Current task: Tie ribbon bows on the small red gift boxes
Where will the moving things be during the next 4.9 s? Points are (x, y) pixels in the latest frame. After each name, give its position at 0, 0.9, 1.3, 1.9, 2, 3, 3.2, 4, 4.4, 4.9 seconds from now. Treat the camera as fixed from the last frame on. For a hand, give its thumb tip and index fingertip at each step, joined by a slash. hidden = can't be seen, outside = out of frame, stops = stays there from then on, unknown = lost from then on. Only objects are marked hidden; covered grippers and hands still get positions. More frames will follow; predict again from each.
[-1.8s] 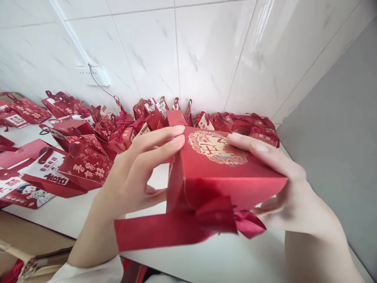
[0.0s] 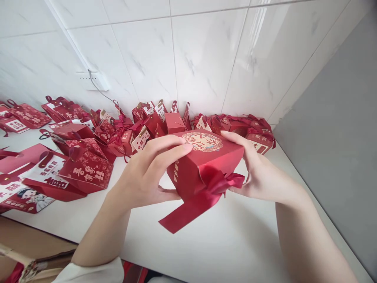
red gift box with round gold emblem and ribbon: (205, 164) (209, 154) (209, 153) (210, 160) (206, 172) (218, 178) (218, 174) (217, 177) (217, 173) (222, 168)
left hand: (190, 189)/(191, 149) (189, 180)/(188, 144) (189, 180)/(185, 147) (189, 188)/(189, 145) (189, 191)/(192, 148) (207, 196)/(212, 168) (207, 189)/(207, 161) (208, 191)/(205, 161) (206, 181)/(206, 162) (207, 182)/(209, 165)
right hand: (223, 181)/(222, 133) (224, 175)/(230, 130) (224, 173)/(231, 131) (228, 181)/(228, 135) (228, 185)/(223, 142) (243, 146)/(233, 140) (233, 175)/(231, 160) unknown

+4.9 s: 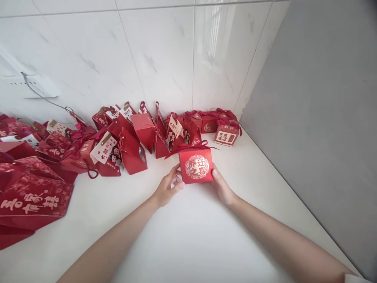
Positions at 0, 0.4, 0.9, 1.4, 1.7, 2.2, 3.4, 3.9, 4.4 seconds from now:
red gift box with round gold emblem and ribbon: (196, 165) (194, 163) (194, 161) (194, 160) (194, 159) (189, 165) (194, 170) (203, 156) (195, 168)
left hand: (183, 183)/(184, 165) (178, 179)/(182, 164) (179, 176)/(180, 159) (179, 176)/(181, 160) (180, 174)/(181, 161) (184, 177)/(179, 158) (177, 175)/(180, 159) (177, 171)/(182, 163) (183, 178)/(184, 161)
right hand: (213, 170)/(204, 158) (208, 173)/(202, 160) (208, 173)/(204, 158) (208, 171)/(206, 157) (205, 175)/(210, 155) (203, 175)/(209, 155) (205, 175)/(203, 157) (218, 161)/(207, 157) (206, 175)/(203, 158)

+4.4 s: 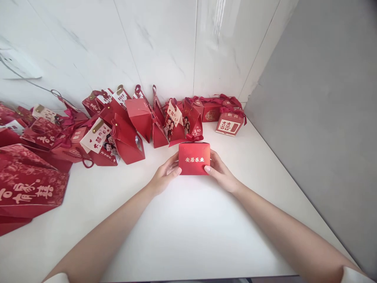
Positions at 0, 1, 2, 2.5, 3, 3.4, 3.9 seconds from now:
red gift box with round gold emblem and ribbon: (194, 159) (206, 146) (219, 141) (216, 139) (213, 140) stops
left hand: (181, 169)/(182, 151) (156, 150)/(180, 151) (182, 170)/(183, 160) (195, 200)/(199, 170) (198, 208)/(208, 181) (172, 161)/(169, 156) (173, 162)/(173, 152)
right hand: (205, 166)/(203, 148) (222, 151)/(211, 147) (230, 150)/(212, 145) (229, 149)/(215, 143) stops

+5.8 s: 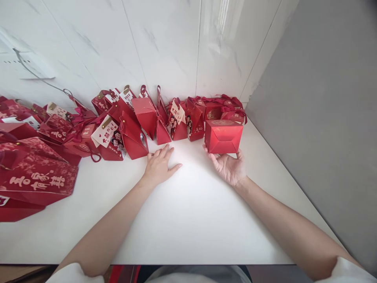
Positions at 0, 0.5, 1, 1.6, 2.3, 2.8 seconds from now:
red gift box with round gold emblem and ribbon: (223, 136) (214, 137) (203, 145) (187, 155) (191, 157) (190, 154)
left hand: (181, 164)/(175, 148) (170, 153)/(167, 150) (164, 149)/(167, 145) (179, 156)/(178, 148) (178, 160)/(175, 143) (158, 150)/(160, 139)
right hand: (233, 145)/(215, 141) (232, 143)/(215, 143) (212, 155)/(216, 140) (199, 173)/(205, 148) (200, 173)/(208, 144) (200, 173)/(207, 146)

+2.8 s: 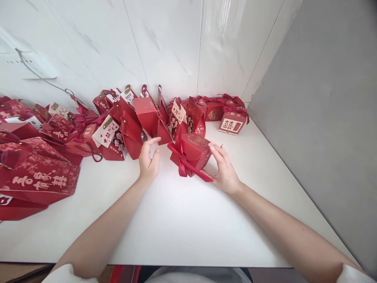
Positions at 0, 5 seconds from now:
right hand: (201, 174)/(208, 147) (206, 167)/(198, 161)

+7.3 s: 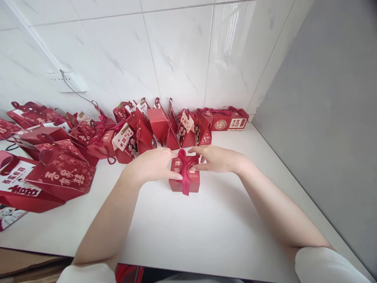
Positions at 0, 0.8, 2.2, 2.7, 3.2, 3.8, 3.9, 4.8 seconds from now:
red gift box with white label and ribbon: (185, 174) (185, 173) (187, 172) (187, 174) (188, 172) (188, 172) (189, 172) (186, 166)
left hand: (181, 175)/(180, 164) (166, 156)/(170, 160) (184, 162)/(187, 164) (191, 169)/(187, 166) (171, 167)/(173, 161) (184, 154)/(181, 159) (184, 155)/(182, 159) (180, 154)/(164, 162)
right hand: (194, 167)/(187, 155) (182, 164)/(178, 164) (205, 180)/(200, 185) (219, 186)/(210, 190) (208, 158)/(204, 156) (201, 151)/(198, 157) (200, 154)/(200, 160) (201, 155)/(206, 162)

